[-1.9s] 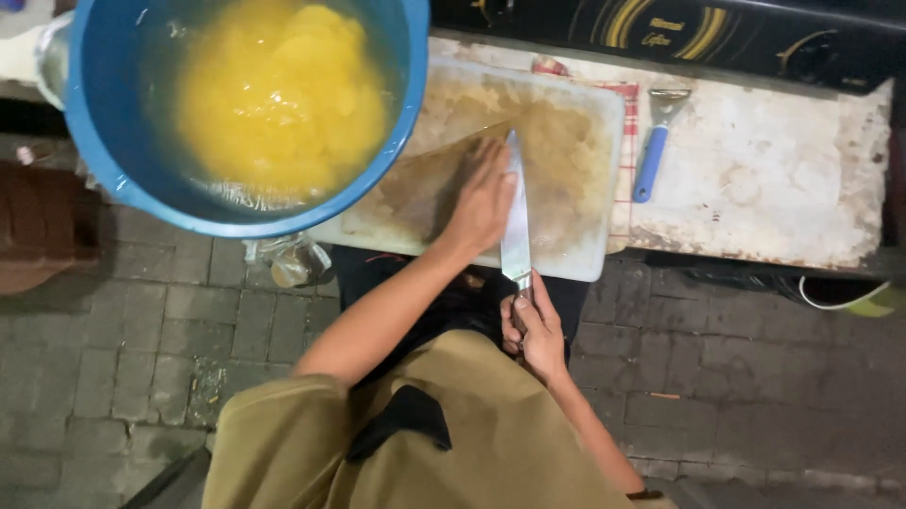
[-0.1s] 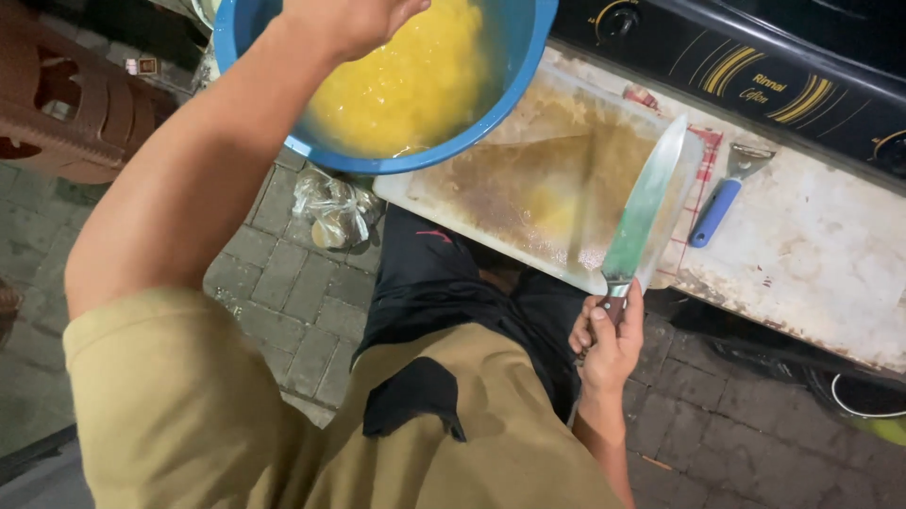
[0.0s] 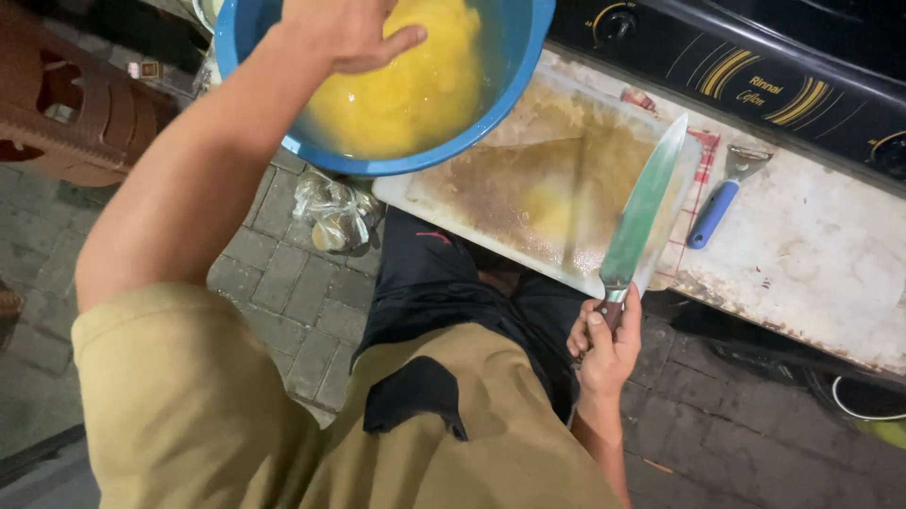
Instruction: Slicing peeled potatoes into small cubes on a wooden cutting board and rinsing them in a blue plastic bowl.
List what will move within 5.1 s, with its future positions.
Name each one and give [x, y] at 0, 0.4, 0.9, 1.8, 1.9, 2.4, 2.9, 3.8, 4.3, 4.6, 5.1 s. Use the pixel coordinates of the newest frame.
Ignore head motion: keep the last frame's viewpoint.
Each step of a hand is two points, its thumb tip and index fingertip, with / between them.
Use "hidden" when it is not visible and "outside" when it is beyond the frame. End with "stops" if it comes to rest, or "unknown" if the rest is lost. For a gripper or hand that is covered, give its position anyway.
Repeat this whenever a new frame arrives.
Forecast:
large kitchen knife with dark handle: [637, 233] [634, 240] [634, 244] [646, 259] [638, 268] [591, 252] [584, 249] [585, 242] [580, 241] [570, 231] [579, 245]
peeled yellow potato slice: hidden hidden [451, 11] [595, 193] [581, 221] [577, 227] [576, 224] [573, 228] [575, 226] [574, 226] [568, 230]
left hand: [416, 30]/[379, 13] [384, 28]/[390, 2] [414, 23]/[420, 16] [581, 192]/[585, 192] [573, 214]/[573, 214] [573, 246]/[577, 234] [573, 240]/[571, 230] [571, 243]/[571, 230] [569, 243]/[566, 228] [568, 244]/[565, 231] [560, 245]/[562, 232]
right hand: [593, 317]/[627, 277] [593, 316]/[627, 279] [586, 330]/[623, 292] [621, 325]/[639, 305] [615, 332]/[642, 306] [595, 333]/[604, 292] [590, 330]/[594, 288] [589, 323]/[599, 279] [586, 321]/[592, 277] [574, 309]/[581, 269] [580, 319]/[593, 276]

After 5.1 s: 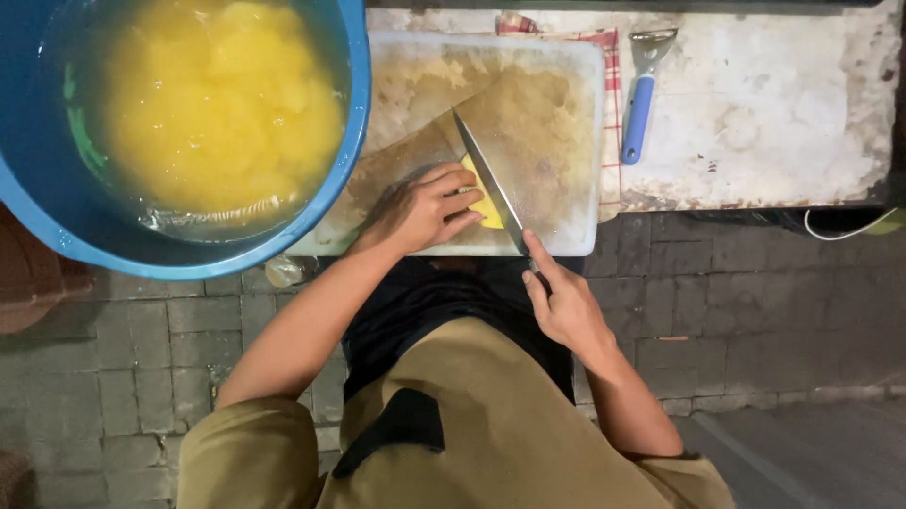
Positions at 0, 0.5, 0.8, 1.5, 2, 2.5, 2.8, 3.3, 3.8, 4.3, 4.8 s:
large kitchen knife with dark handle: [501, 202] [491, 204] [466, 154] [479, 195] [479, 187] [477, 200] [462, 174] [553, 174] [561, 172] [556, 191] [554, 187]
peeled yellow potato slice: [483, 194] [486, 184] [490, 184] [484, 182] [484, 182] [482, 186] [483, 183] [491, 197] [502, 203] [493, 189] [494, 197]
left hand: [481, 213]/[478, 197] [480, 209]/[475, 193] [479, 208]/[477, 194] [474, 206]/[470, 197] [468, 202]/[467, 198] [466, 202]/[463, 202] [467, 201]/[468, 199] [460, 213]/[505, 174] [495, 190]/[502, 193] [469, 206]/[504, 176] [492, 226]/[469, 164]
right hand: [531, 277]/[527, 230] [525, 280]/[516, 235] [506, 247]/[495, 197] [517, 276]/[507, 228] [511, 265]/[504, 214] [516, 280]/[507, 229] [499, 259]/[492, 208] [555, 260]/[573, 215] [560, 250]/[585, 202] [551, 266]/[578, 219] [554, 269]/[570, 220]

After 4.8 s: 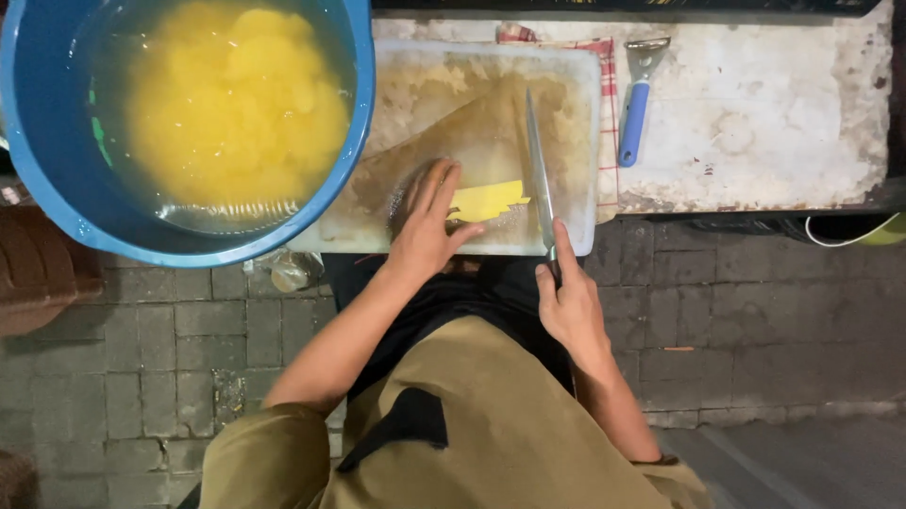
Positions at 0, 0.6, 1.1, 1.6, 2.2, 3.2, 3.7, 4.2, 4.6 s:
large kitchen knife with dark handle: [542, 191] [495, 180] [493, 166] [491, 166] [480, 160] [473, 150] [470, 153] [474, 166] [462, 149]
peeled yellow potato slice: [486, 201] [469, 194] [474, 195] [474, 190] stops
left hand: [484, 229]/[461, 170] [479, 216]/[469, 183] [483, 213]/[484, 199] [489, 209]/[487, 200] [487, 212]/[486, 201] [483, 213]/[481, 205] [482, 212]/[480, 204] [470, 212]/[474, 203] [467, 211]/[473, 206]
right hand: [543, 270]/[558, 222] [500, 261]/[509, 207] [517, 242]/[517, 193] [514, 248]/[513, 198] [507, 242]/[506, 189] [498, 234]/[499, 184] [494, 245]/[496, 195] [500, 248]/[497, 193] [490, 234]/[490, 182]

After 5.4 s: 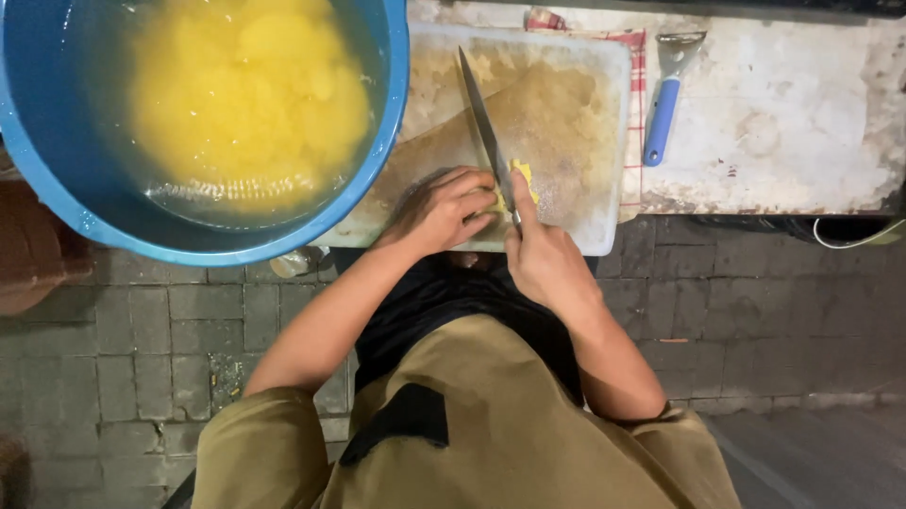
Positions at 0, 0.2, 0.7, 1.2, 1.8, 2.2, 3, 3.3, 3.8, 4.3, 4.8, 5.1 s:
large kitchen knife with dark handle: [491, 144] [493, 159] [508, 160] [532, 201] [546, 206] [527, 193] [528, 141] [615, 169] [583, 194] [559, 190] [544, 191] [545, 171]
peeled yellow potato slice: [507, 191] [507, 189] [456, 183] [426, 182] [426, 182] [426, 182] [426, 182] [426, 182] [429, 165] [518, 185] [523, 184] [528, 185]
left hand: [491, 213]/[496, 202] [490, 212]/[496, 200] [463, 196]/[459, 185] [553, 241]/[539, 184] [562, 170]/[533, 123] [545, 159]/[541, 119] outside [270, 33]/outside [435, 186]/[427, 164] [519, 201]/[521, 187] [522, 197]/[524, 186] [525, 197]/[530, 191]
right hand: [518, 236]/[519, 176] [517, 248]/[518, 187] [526, 244]/[530, 194] [561, 271]/[592, 247] [553, 269]/[559, 235] [532, 255]/[542, 221] [547, 270]/[556, 213] [611, 275]/[625, 226] [584, 273]/[596, 235] [555, 262]/[569, 228] [559, 265]/[562, 231] [561, 242]/[565, 214]

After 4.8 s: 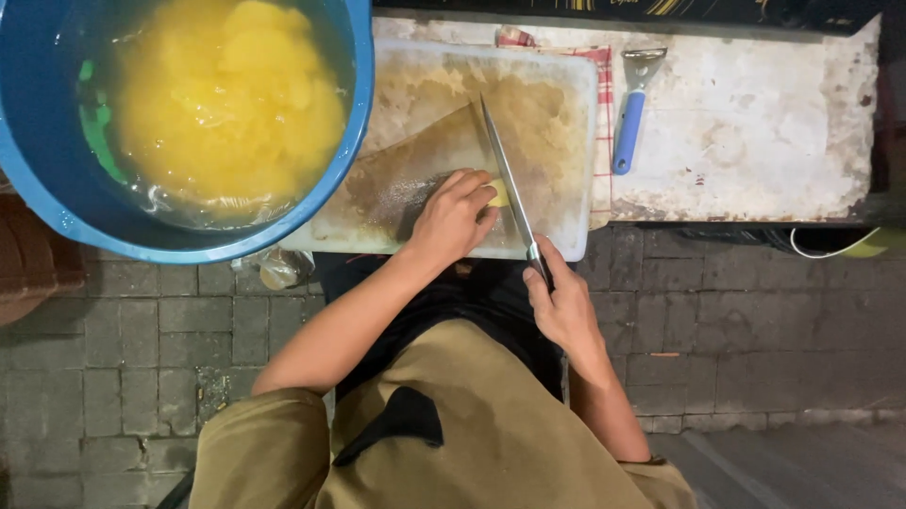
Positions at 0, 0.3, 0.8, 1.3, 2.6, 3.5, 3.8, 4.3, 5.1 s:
large kitchen knife with dark handle: [515, 201] [514, 181] [495, 158] [496, 167] [486, 154] [489, 168] [475, 155] [475, 164] [467, 155]
left hand: [494, 207]/[495, 196] [496, 206]/[500, 201] [495, 203]/[493, 203] [493, 210]/[490, 206] [485, 207]/[482, 203] [473, 210]/[478, 201] [470, 207]/[476, 202] [470, 207]/[472, 204] [465, 202]/[468, 206]
right hand: [531, 272]/[534, 238] [531, 249]/[536, 222] [509, 239]/[520, 226] [508, 250]/[516, 237] [498, 236]/[505, 222] [504, 249]/[513, 234] [490, 239]/[496, 226] [491, 254]/[499, 244] [486, 234]/[494, 224]

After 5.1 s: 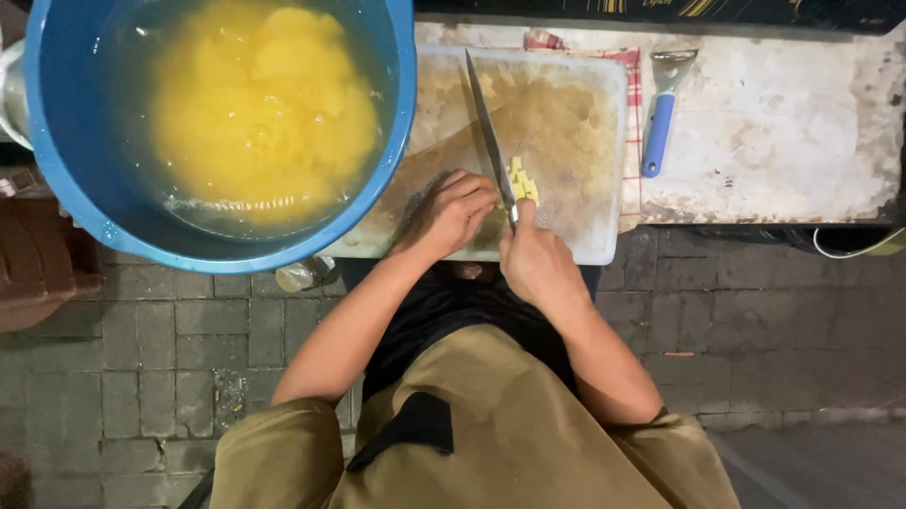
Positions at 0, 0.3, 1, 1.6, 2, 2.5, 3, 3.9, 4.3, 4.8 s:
large kitchen knife with dark handle: [495, 153] [502, 173] [522, 175] [607, 249] [523, 220] [509, 211] [417, 243] [579, 195] [578, 193] [590, 213]
peeled yellow potato slice: [518, 182] [518, 183] [508, 183] [522, 184] [463, 159] [358, 114] [185, 39] hidden hidden hidden
peeled yellow potato wedge slice: hidden hidden hidden hidden hidden hidden hidden [312, 15] outside [532, 194]
left hand: [494, 201]/[496, 205] [492, 200]/[493, 200] [508, 214]/[522, 191] [513, 142]/[516, 102] [537, 175]/[511, 129] [529, 156]/[519, 115] outside [268, 33]/[278, 11] outside [525, 189]/[519, 194]
right hand: [514, 234]/[521, 223] [521, 257]/[529, 245] [549, 244]/[555, 213] [629, 316]/[629, 286] [534, 277]/[537, 245] [505, 269]/[526, 231] [475, 344]/[464, 290] [570, 282]/[587, 239] [567, 285]/[587, 241] [583, 287]/[598, 255]

